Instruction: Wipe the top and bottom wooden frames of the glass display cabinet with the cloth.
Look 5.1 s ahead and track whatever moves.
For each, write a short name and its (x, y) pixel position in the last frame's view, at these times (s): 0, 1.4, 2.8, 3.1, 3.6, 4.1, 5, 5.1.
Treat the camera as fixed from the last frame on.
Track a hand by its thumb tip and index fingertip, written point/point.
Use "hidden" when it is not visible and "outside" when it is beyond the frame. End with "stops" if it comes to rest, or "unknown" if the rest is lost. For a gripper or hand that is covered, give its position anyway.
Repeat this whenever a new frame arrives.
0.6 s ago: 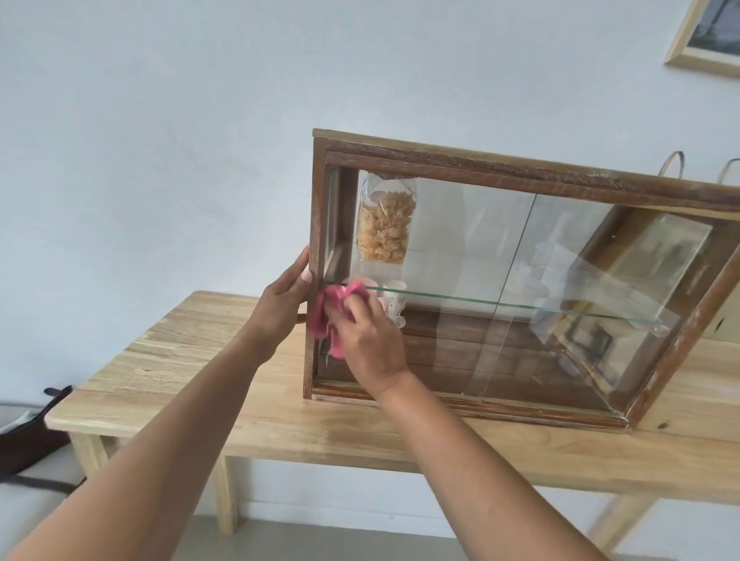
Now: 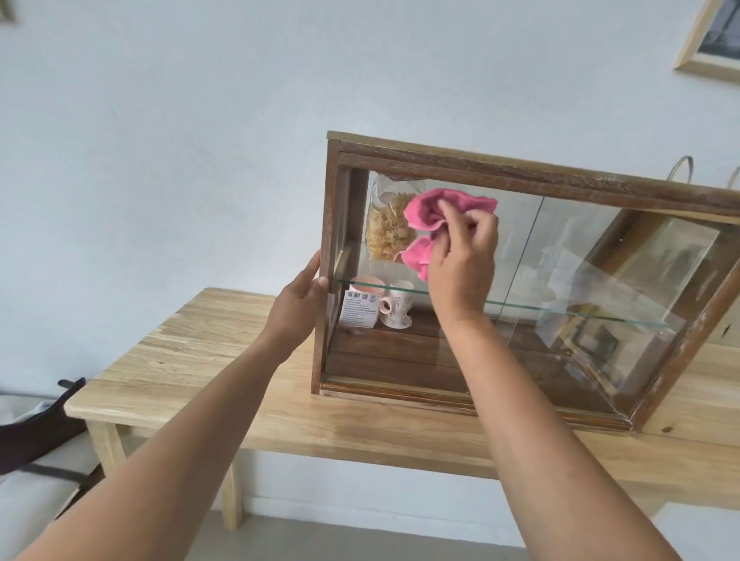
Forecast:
pink cloth: (437, 223) (595, 198) (699, 282) (639, 381) (509, 403) (533, 296) (516, 396) (500, 399)
left hand: (322, 277)/(326, 250) (444, 205)/(443, 154) (544, 266)/(538, 212) (541, 266)/(537, 212) (430, 339)/(438, 289) (375, 369)/(350, 321) (333, 366)/(300, 328) (327, 364)/(307, 335)
right hand: (443, 227)/(443, 202) (609, 202)/(617, 166) (700, 299)/(719, 267) (639, 403)/(656, 386) (497, 422)/(510, 405) (554, 307)/(546, 275) (529, 415)/(518, 392) (502, 423)/(493, 401)

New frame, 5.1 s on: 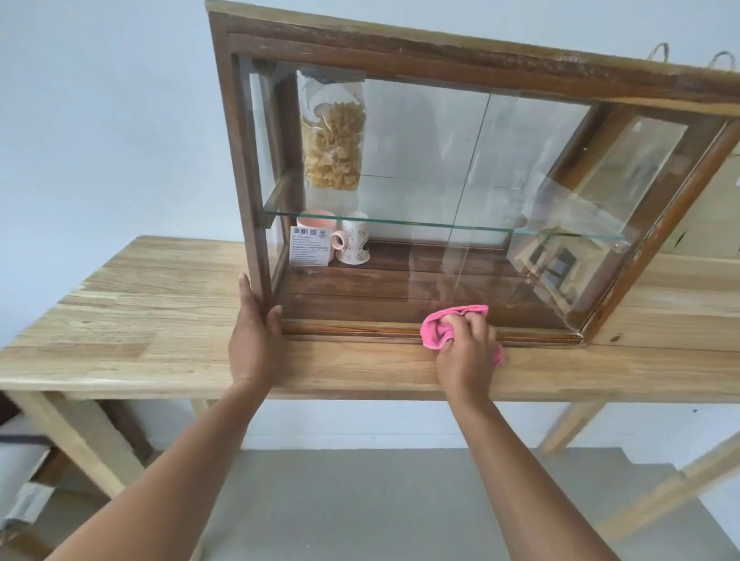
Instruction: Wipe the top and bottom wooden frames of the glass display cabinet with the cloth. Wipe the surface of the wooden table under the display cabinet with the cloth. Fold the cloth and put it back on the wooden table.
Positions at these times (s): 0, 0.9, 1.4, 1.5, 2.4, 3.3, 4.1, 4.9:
pink cloth: (453, 326) (303, 330) (504, 355) (523, 352) (435, 368) (239, 347) (149, 357) (116, 342)
left hand: (270, 308)/(244, 278) (253, 303)/(260, 293) (312, 376)/(312, 346) (357, 379)/(364, 356) (414, 376)/(408, 367) (146, 366)/(156, 342) (114, 341)/(151, 342) (90, 285)/(99, 297)
right hand: (455, 349)/(447, 329) (306, 355)/(296, 335) (506, 369)/(508, 352) (517, 369)/(530, 352) (438, 399)/(432, 369) (217, 371)/(241, 348) (175, 333)/(162, 327) (150, 297)/(147, 291)

